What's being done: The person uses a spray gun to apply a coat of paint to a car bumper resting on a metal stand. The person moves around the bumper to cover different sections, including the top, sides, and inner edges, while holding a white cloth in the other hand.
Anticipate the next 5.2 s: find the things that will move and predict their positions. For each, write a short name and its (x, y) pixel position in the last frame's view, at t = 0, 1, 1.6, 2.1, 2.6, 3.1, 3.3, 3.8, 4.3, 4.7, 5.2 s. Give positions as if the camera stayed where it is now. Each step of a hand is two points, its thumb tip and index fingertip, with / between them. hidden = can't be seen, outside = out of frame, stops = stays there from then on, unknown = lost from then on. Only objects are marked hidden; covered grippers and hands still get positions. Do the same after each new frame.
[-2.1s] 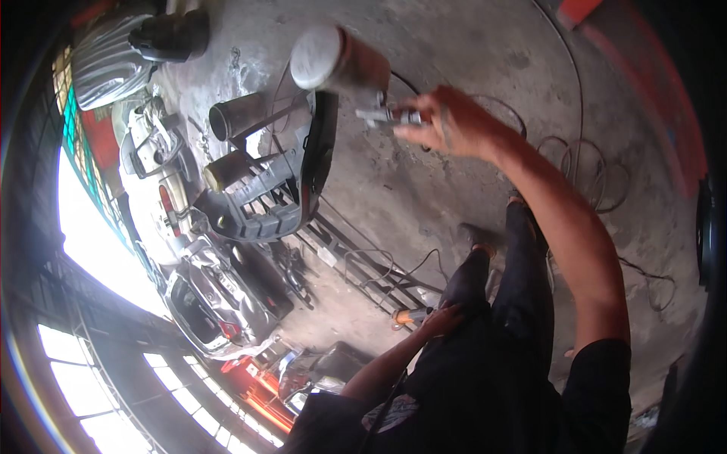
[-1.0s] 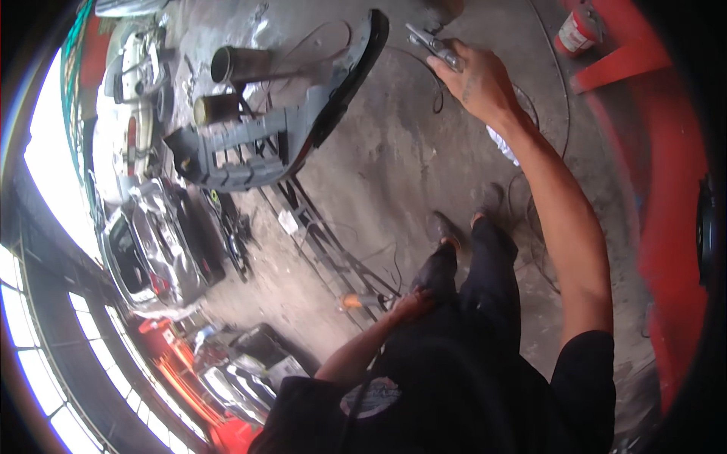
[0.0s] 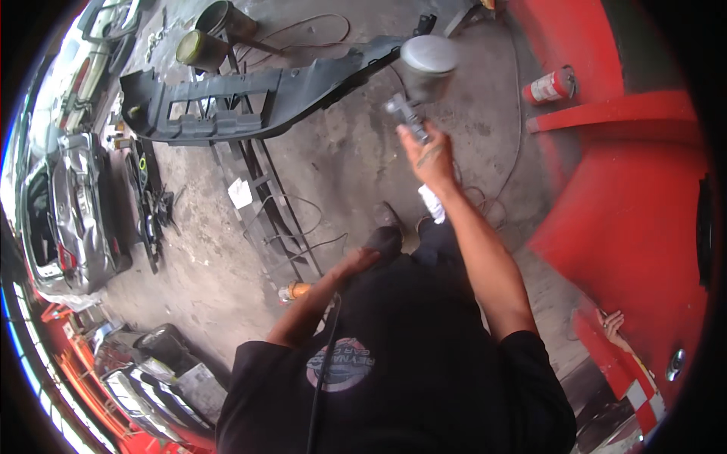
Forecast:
metal spray gun with paint cup: (420, 93) (521, 14) outside outside outside outside outside hidden hidden outside outside
air hose: (457, 176) outside outside outside outside outside outside outside outside outside outside
left hand: (378, 256)/(379, 254) (364, 245)/(365, 245) (423, 187)/(418, 192) (433, 151)/(432, 159) (467, 140)/(468, 153) (485, 87)/(485, 97) (478, 63)/(477, 74) (453, 24)/(463, 30) (411, 6)/(420, 12) outside outside/(273, 6)
right hand: (401, 131)/(409, 129) (500, 50)/(503, 53) (501, 29)/(502, 39) (505, 4)/(508, 12) outside/(451, 3) outside outside unknown

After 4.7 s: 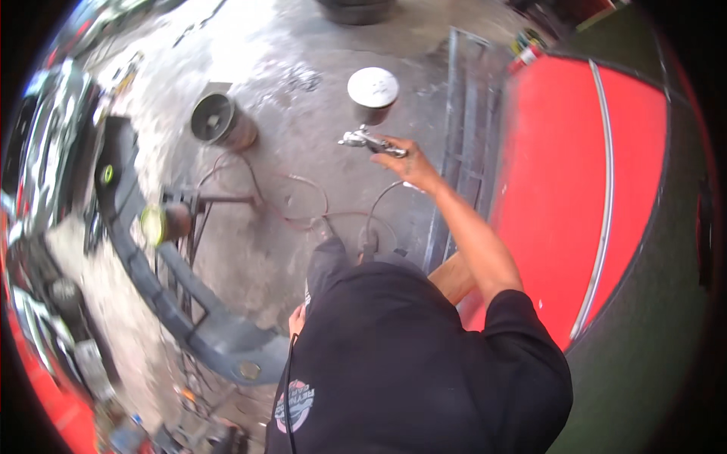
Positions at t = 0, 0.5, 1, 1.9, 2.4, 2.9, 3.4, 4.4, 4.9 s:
metal spray gun with paint cup: (370, 116) (444, 117) (449, 82) (429, 32) (425, 50) (427, 50) (417, 38) stops
air hose: (324, 216) (285, 160) (296, 123) (373, 82) (365, 88) (363, 95) (289, 198) stops
left hand: (305, 306)/(304, 301) (242, 229)/(242, 231) (321, 164)/(319, 168) (362, 73)/(360, 69) (354, 52)/(352, 52) (356, 53)/(355, 53) (372, 69)/(369, 72) (332, 119)/(334, 125) (343, 112)/(350, 114)
right hand: (375, 158)/(373, 138) (422, 148)/(426, 146) (430, 116)/(430, 121) (416, 65)/(419, 65) (413, 71)/(415, 73) (419, 78)/(428, 77) (403, 79)/(404, 80) (387, 29)/(387, 30) (389, 28)/(389, 28)

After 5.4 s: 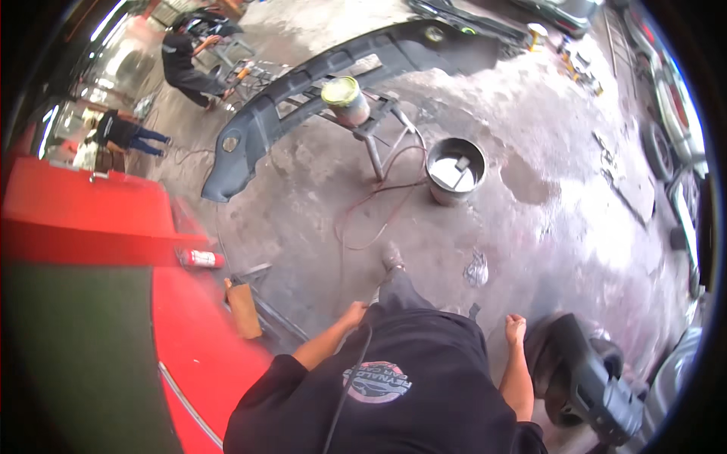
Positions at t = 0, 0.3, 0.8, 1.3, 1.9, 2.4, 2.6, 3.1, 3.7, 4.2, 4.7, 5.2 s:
grey car bumper: (318, 79) (318, 79) (318, 79) (318, 79) (318, 79) (318, 79) (318, 79) (322, 76) (313, 62) (307, 61) (318, 71) (330, 89)
left hand: (370, 308)/(370, 310) (345, 273)/(345, 272) (336, 222)/(338, 222) (315, 185)/(321, 191) (283, 91)/(293, 99) (283, 78)/(293, 89) (283, 79)/(293, 89) (278, 83)/(287, 87) (267, 86)/(276, 86) (264, 97)/(272, 94) (276, 111)/(283, 107) (286, 127)/(293, 124)
right hand: (507, 316)/(510, 315) (468, 267)/(472, 266) (446, 197)/(448, 198) (397, 105)/(398, 110) (352, 49)/(357, 57) (362, 47)/(366, 53) (361, 47)/(365, 53) (361, 46)/(362, 50) (358, 39)/(357, 40) (365, 45)/(364, 44) (377, 61)/(378, 61) (386, 83)/(390, 81)

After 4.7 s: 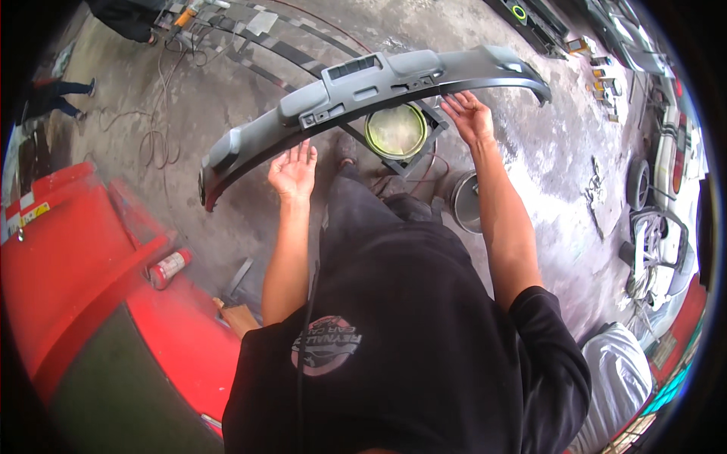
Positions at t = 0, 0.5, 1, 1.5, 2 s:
grey car bumper: (363, 89) (375, 120) stops
left hand: (282, 154)/(289, 137) (301, 180)/(308, 168) (304, 181)/(309, 164) (316, 193)/(319, 186) (319, 195)/(320, 189)
right hand: (465, 102)/(456, 87) (461, 135)/(457, 115) (462, 132)/(455, 113) (469, 135)/(461, 117) (473, 123)/(467, 114)

